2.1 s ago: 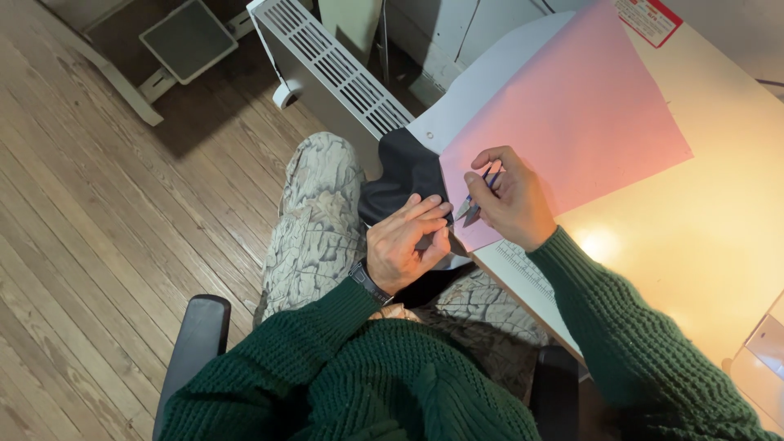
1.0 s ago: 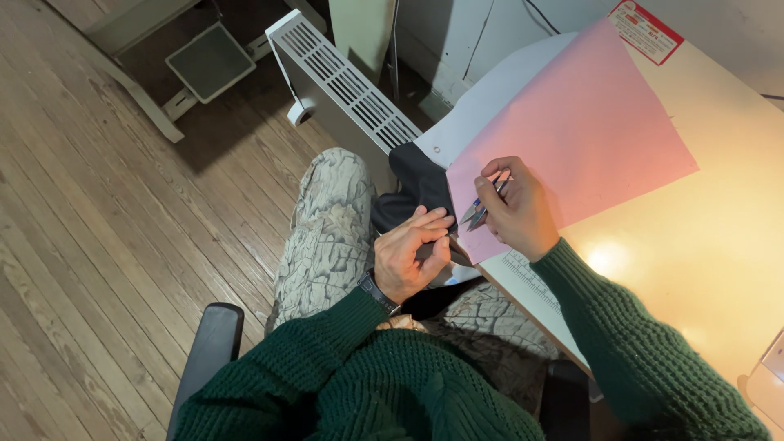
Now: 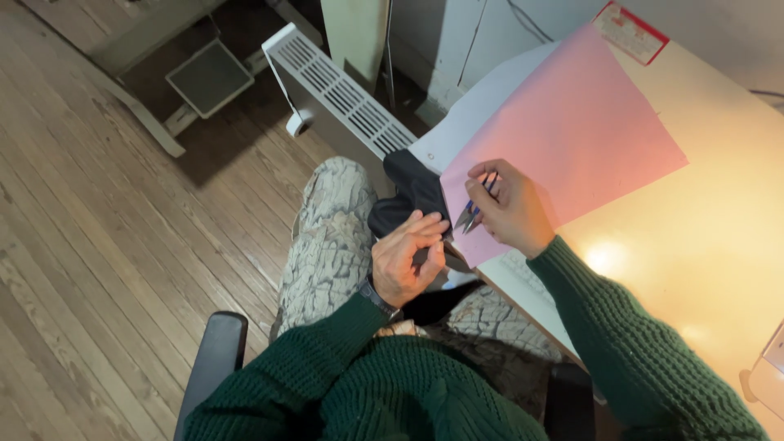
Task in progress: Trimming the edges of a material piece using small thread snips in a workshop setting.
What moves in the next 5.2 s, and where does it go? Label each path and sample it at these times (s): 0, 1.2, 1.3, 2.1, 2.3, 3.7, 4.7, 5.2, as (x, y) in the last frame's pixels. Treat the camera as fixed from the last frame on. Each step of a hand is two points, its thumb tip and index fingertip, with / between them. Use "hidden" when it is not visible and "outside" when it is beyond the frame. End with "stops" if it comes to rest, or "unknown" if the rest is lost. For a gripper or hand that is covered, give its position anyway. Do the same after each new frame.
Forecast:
blue thread snips: (478, 203) (470, 217) (476, 208) (494, 190) (496, 196) (569, 278) (549, 248) (533, 242)
pink, black and white fabric piece: (540, 152) (548, 151) (544, 149) (550, 149) (552, 152) (547, 167) (539, 172) (536, 170)
left hand: (441, 239)/(440, 237) (442, 235)/(439, 234) (441, 235)/(438, 235) (456, 251)/(450, 230) (478, 274)/(465, 227) (492, 269)/(522, 232) (504, 253)/(547, 211) (509, 252)/(550, 204)
right hand: (475, 183)/(474, 175) (467, 199)/(466, 185) (473, 192)/(472, 178) (481, 180)/(502, 178) (481, 193)/(499, 185) (551, 285)/(559, 253) (546, 256)/(568, 250) (542, 253)/(566, 253)

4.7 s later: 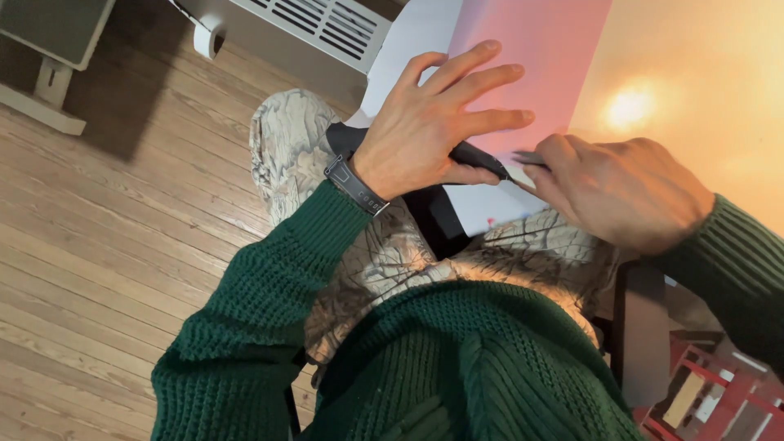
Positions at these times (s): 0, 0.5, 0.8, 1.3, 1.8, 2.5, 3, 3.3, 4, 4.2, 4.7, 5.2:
blue thread snips: (535, 159) (512, 157) (514, 155) (508, 153) (512, 148) (525, 135) (539, 163) (540, 151) (506, 180) (508, 180) (506, 174) (502, 173)
pink, black and white fabric piece: (502, 67) (498, 64) (494, 61) (491, 61) (487, 58) (486, 51) (493, 56) (494, 52) (501, 58) (502, 58) (496, 57) (495, 57)
left hand: (486, 183)/(527, 117) (490, 179)/(528, 106) (489, 178)/(525, 100) (487, 178)/(522, 94) (484, 174)/(516, 90) (486, 179)/(515, 85) (468, 153)/(511, 99) (465, 155)/(513, 92) (483, 178)/(513, 104) (480, 189)/(514, 101) (483, 182)/(515, 101) (483, 183)/(512, 102)
right hand: (535, 170)/(558, 153) (527, 166)/(555, 157) (539, 168)/(555, 156) (557, 156)/(553, 146) (542, 152)/(555, 147) (528, 151)/(542, 131) (524, 168)/(525, 126) (545, 153)/(531, 168) (523, 179)/(526, 216) (526, 173)/(527, 213) (523, 171)/(534, 207) (520, 171)/(530, 204)

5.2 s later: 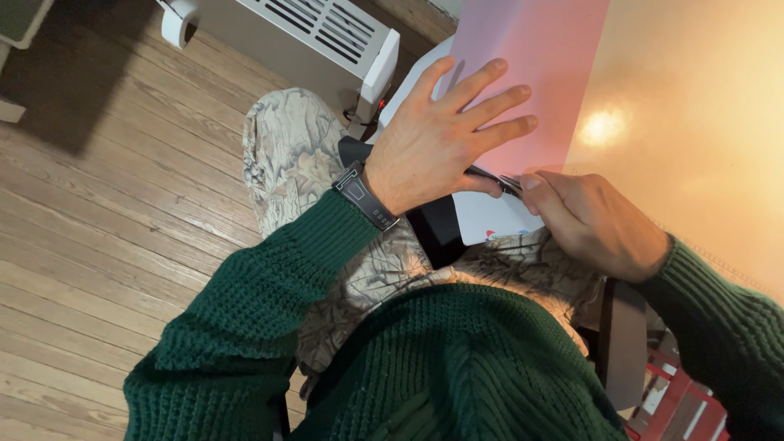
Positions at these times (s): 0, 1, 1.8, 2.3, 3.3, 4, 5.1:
pink, black and white fabric piece: (514, 67) (505, 68) (501, 50) (507, 45) (500, 64) (499, 80) (564, 100)
left hand: (493, 195)/(531, 114) (492, 190)/(533, 109) (493, 189)/(531, 109) (492, 188)/(532, 108) (492, 194)/(529, 103) (491, 191)/(531, 101) (516, 160)/(530, 80)
right hand: (534, 184)/(541, 218) (529, 188)/(536, 213) (527, 189)/(541, 216) (525, 187)/(537, 210) (527, 193)/(543, 212) (521, 186)/(540, 217) (511, 271)/(523, 258)

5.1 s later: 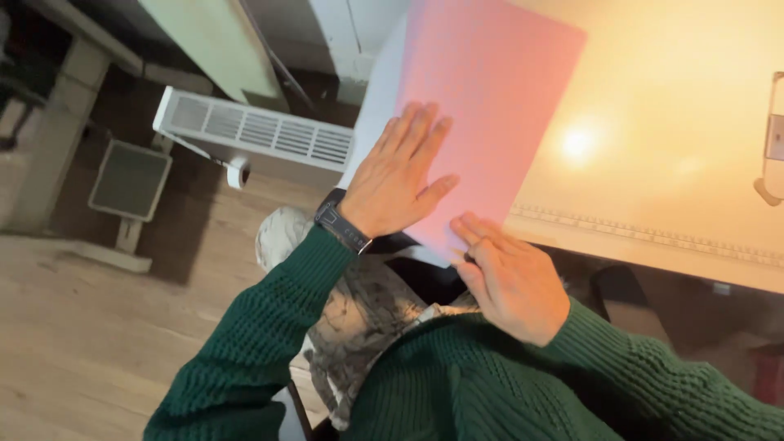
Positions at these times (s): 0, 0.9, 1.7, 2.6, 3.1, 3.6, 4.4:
blue thread snips: hidden (579, 113) (468, 183) (464, 182) (462, 188) (460, 192) (463, 184)
pink, black and white fabric piece: (466, 129) (548, 124) (507, 114) (492, 119) (493, 119) (494, 119) (499, 119)
left hand: (456, 181)/(447, 119) (427, 183)/(335, 128) (365, 186)/(355, 214) (349, 193)/(345, 227) stops
right hand: (454, 268)/(471, 256) (563, 131)/(554, 128) (460, 161)/(455, 153) (461, 160)/(456, 153) (456, 163)/(452, 158) stops

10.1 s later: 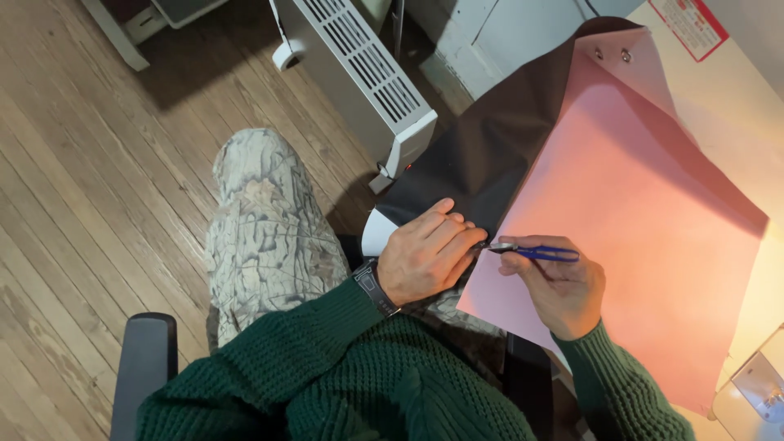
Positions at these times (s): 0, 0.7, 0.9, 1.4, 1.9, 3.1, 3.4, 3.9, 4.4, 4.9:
blue thread snips: (534, 251) (535, 254) (539, 250) (535, 253) (540, 251) (560, 228) (539, 238) (535, 261) (519, 269) (540, 264)
pink, black and white fabric piece: (590, 208) (594, 211) (596, 212) (593, 213) (591, 215) (606, 218) (618, 219) (625, 215) (627, 221) (629, 222)
left hand: (479, 241)/(482, 226) (478, 240)/(481, 226) (477, 240)/(480, 227) (478, 241)/(482, 226) (476, 235)/(480, 222) (487, 243)/(501, 229) stops
right hand: (507, 257)/(519, 240) (506, 258)/(517, 245) (512, 254)/(523, 239) (508, 257)/(519, 242) (512, 253)/(524, 236) (551, 227)/(543, 223) (520, 244)/(523, 237) (518, 274)/(524, 265) (506, 282)/(513, 272) (518, 272)/(527, 267)

